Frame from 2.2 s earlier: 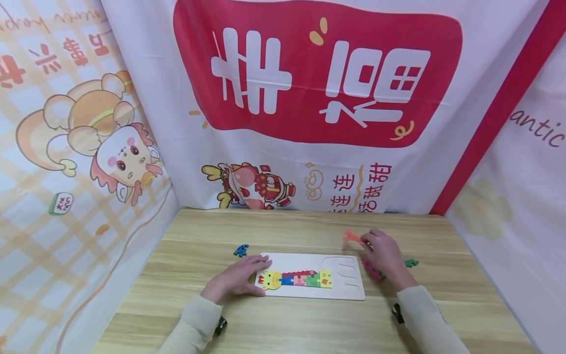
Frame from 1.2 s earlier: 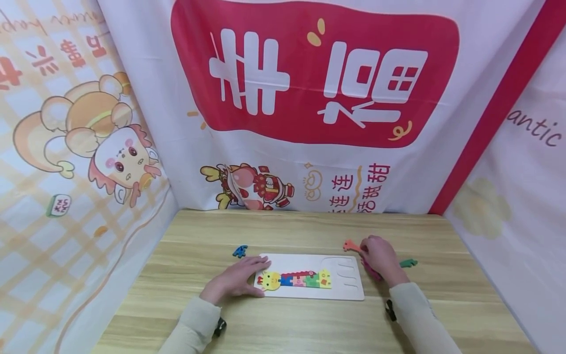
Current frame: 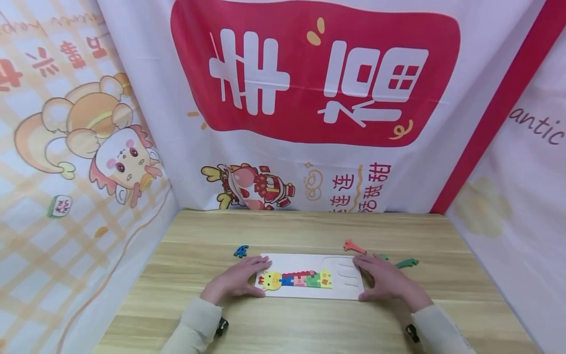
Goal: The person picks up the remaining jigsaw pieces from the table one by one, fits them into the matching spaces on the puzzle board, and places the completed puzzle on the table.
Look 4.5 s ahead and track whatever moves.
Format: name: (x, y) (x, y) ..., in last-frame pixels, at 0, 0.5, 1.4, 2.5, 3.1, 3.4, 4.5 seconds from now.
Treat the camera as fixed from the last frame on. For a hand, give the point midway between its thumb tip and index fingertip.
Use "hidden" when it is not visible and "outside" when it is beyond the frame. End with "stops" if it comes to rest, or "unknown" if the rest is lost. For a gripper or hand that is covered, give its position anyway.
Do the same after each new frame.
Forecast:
dark blue puzzle piece: (241, 251) (241, 251) (244, 254) (245, 255) (255, 245) (258, 245) (285, 267)
left hand: (265, 276) (249, 251) (241, 255) (245, 255) (254, 245) (259, 246) (283, 261)

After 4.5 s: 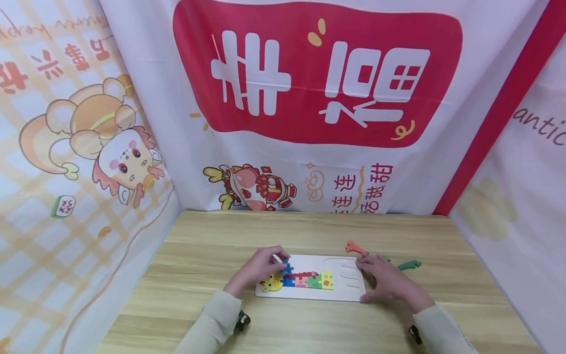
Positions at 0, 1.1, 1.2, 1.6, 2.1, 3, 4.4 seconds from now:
dark blue puzzle piece: (287, 267) (326, 265) stops
left hand: (284, 261) (322, 258) (323, 258) (324, 256) (324, 256) (325, 259) (309, 260)

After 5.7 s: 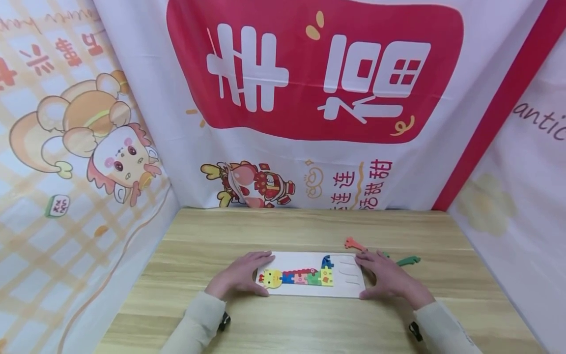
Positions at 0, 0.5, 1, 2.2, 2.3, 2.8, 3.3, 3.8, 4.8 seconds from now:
pink leg puzzle piece: hidden (373, 266) (372, 265) (365, 253) (363, 252) (356, 262) (346, 278) (345, 284) (344, 284)
right hand: (351, 274) (376, 260) (369, 271) (361, 255) (358, 255) (353, 267) (346, 282) (341, 286) (341, 286)

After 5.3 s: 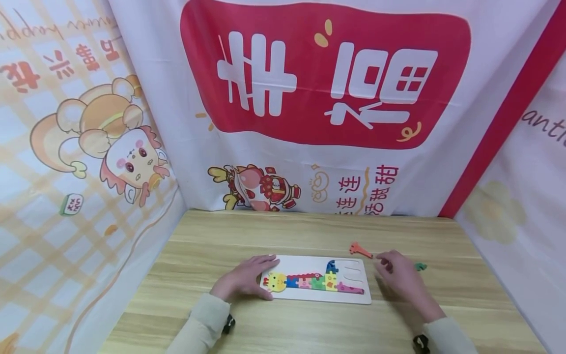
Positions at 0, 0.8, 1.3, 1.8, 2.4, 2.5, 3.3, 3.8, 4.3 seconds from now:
right hand: (371, 262) (361, 254) (362, 255) (359, 248) (366, 252) (367, 252) (379, 254) (389, 268) (385, 267)

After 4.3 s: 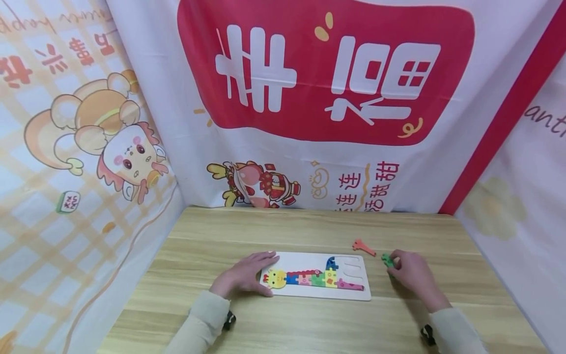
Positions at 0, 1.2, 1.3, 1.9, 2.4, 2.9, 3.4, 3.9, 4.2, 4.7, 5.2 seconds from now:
light green leg puzzle piece: (389, 262) (362, 258) (361, 258) (353, 270) (348, 276) stops
right hand: (385, 264) (359, 261) (358, 262) (351, 274) (347, 279) (346, 279) (345, 279) (345, 278) (347, 277) (349, 275) (372, 243)

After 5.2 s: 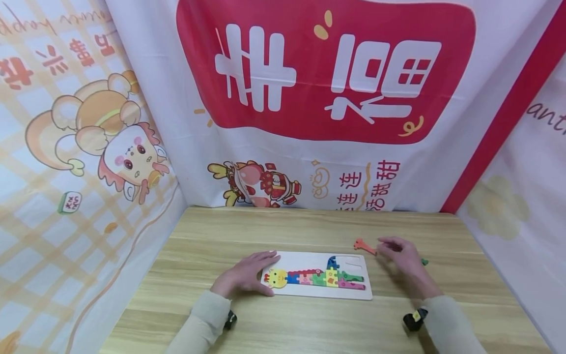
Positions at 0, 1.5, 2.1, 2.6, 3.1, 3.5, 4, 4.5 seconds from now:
orange leg puzzle piece: (364, 247) (364, 246) (361, 248) (357, 253) (352, 262) (348, 264) stops
right hand: (373, 242) (368, 250) (365, 249) (363, 254) (356, 263) (352, 265) stops

